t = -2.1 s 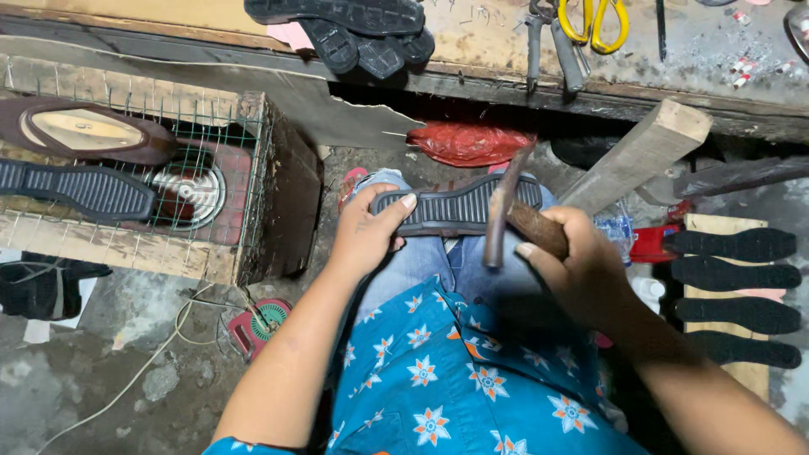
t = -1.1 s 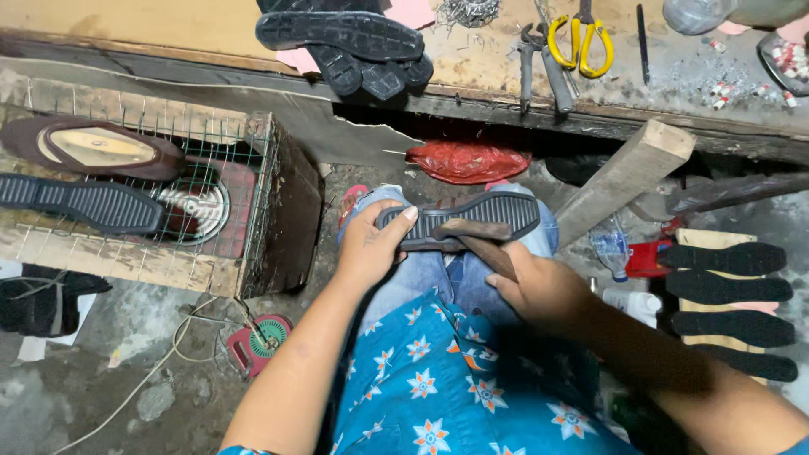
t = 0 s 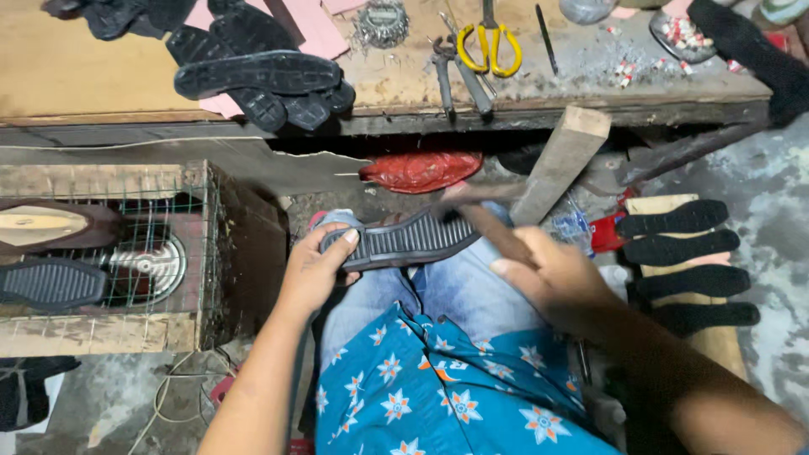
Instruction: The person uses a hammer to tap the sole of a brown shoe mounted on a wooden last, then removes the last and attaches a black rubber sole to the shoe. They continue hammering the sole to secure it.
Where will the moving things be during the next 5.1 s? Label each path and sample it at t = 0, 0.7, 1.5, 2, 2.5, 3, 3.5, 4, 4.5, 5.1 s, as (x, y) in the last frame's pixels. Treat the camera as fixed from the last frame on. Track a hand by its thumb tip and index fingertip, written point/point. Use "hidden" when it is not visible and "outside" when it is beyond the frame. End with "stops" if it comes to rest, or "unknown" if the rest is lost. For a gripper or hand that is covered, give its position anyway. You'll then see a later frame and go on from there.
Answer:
brown shoe with black sole: (407, 241) (406, 237) (391, 243) (396, 242) (351, 295) (346, 295) (353, 296) (348, 292) (362, 285) (359, 288)
hammer with wooden handle: (490, 227) (570, 213) (442, 240) (460, 231) (426, 260) (410, 258) (421, 261) (417, 252) (388, 216) (412, 211)
left hand: (354, 236)/(356, 234) (354, 229)/(357, 231) (355, 275)/(332, 231) (362, 274)/(341, 225) (317, 252)/(319, 229) (329, 252)/(325, 245) (318, 235)/(326, 248) (318, 230)/(324, 245) (335, 217)/(336, 236) (332, 221)/(336, 241)
right hand: (503, 270)/(514, 244) (545, 266)/(550, 260) (468, 287)/(479, 271) (451, 273)/(452, 256) (412, 276)/(412, 286) (380, 290)/(394, 288) (393, 284)/(394, 285) (389, 268)/(394, 267) (372, 252)/(384, 242) (387, 232)/(391, 241)

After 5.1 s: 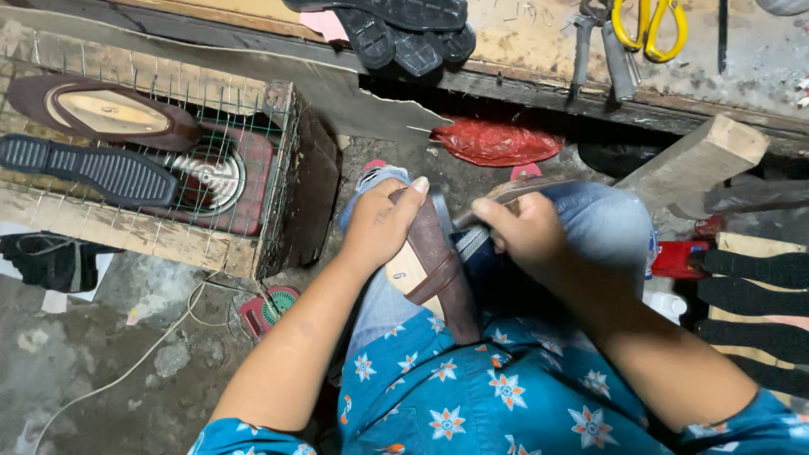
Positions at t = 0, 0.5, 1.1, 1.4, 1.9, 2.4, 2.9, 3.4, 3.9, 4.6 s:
brown shoe with black sole: (430, 263) (431, 259) (423, 265) (431, 282) (380, 324) (393, 208) (395, 177) (393, 167) (408, 192) (405, 191)
hammer with wooden handle: (508, 196) (491, 185) (565, 256) (541, 293) (515, 339) (492, 291) (493, 268) (483, 242) (493, 247) (476, 237)
left hand: (421, 186)/(415, 206) (418, 182)/(412, 206) (451, 312)/(415, 243) (456, 313)/(424, 258) (357, 311)/(355, 276) (393, 232)/(377, 209) (393, 212)/(355, 185) (390, 205)/(358, 180) (394, 169)/(386, 176) (390, 176)/(372, 181)
right hand: (474, 212)/(474, 221) (471, 180)/(472, 198) (515, 276)/(538, 263) (487, 293)/(514, 292) (457, 359)/(484, 348) (448, 303)/(470, 302) (443, 277)/(468, 278) (439, 251)/(467, 254) (445, 250)/(468, 252) (437, 257)/(453, 230)

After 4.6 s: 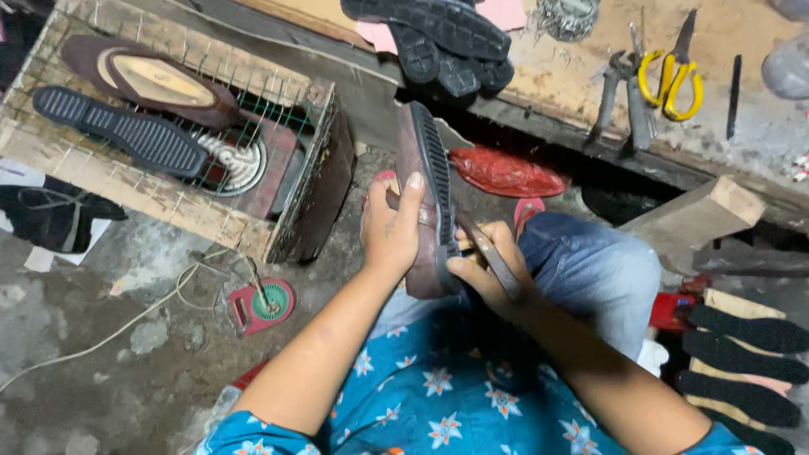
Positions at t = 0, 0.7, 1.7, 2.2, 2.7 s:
brown shoe with black sole: (429, 200) (403, 241) (413, 246) (429, 284) (428, 283)
hammer with wooden handle: (489, 253) (518, 264) (469, 215) (505, 279) (513, 284)
left hand: (418, 182)/(397, 185) (368, 154)/(386, 153) (399, 175)/(408, 178) (396, 190)/(442, 213) (429, 191)/(447, 212)
right hand: (449, 267)/(468, 243) (494, 274)/(491, 285) (445, 250)/(465, 257) (467, 299)/(473, 292) (454, 297)/(462, 294)

